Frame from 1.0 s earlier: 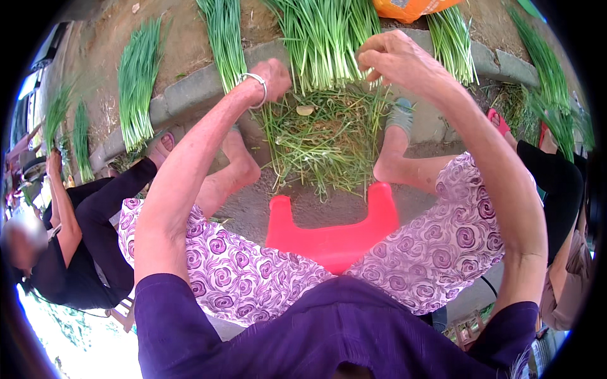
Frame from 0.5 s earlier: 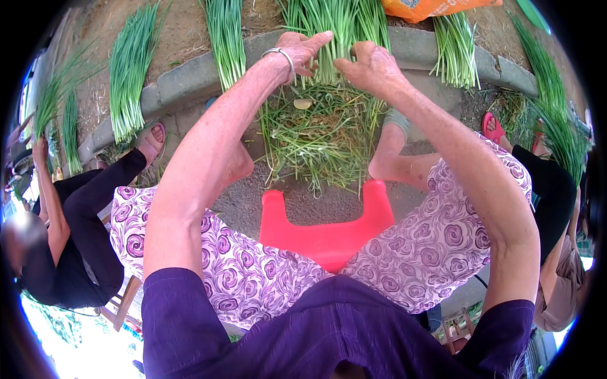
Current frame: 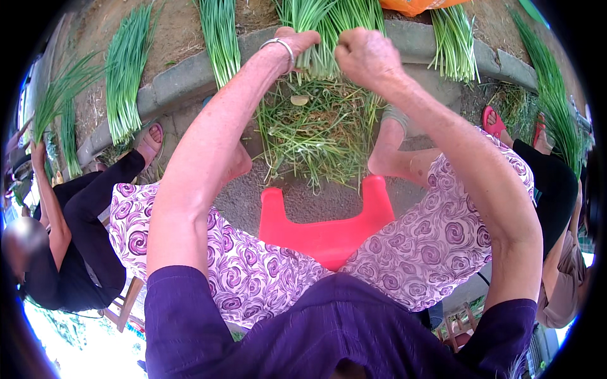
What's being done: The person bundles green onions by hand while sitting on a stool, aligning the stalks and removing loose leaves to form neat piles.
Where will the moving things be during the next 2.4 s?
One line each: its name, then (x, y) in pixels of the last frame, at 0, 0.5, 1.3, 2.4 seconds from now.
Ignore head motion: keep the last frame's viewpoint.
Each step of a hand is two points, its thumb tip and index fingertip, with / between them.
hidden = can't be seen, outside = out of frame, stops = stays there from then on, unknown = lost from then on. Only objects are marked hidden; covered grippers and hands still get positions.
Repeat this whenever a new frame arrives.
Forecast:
bunch of green onions: (305, 19) (301, 23) (300, 26) (303, 205)
left hand: (318, 39)/(311, 45) (316, 30)/(310, 39) (314, 38)/(312, 40) (305, 132)/(322, 125)
right hand: (344, 47)/(348, 50) (349, 55)/(350, 55) (332, 46)/(316, 41) (326, 114)/(298, 128)

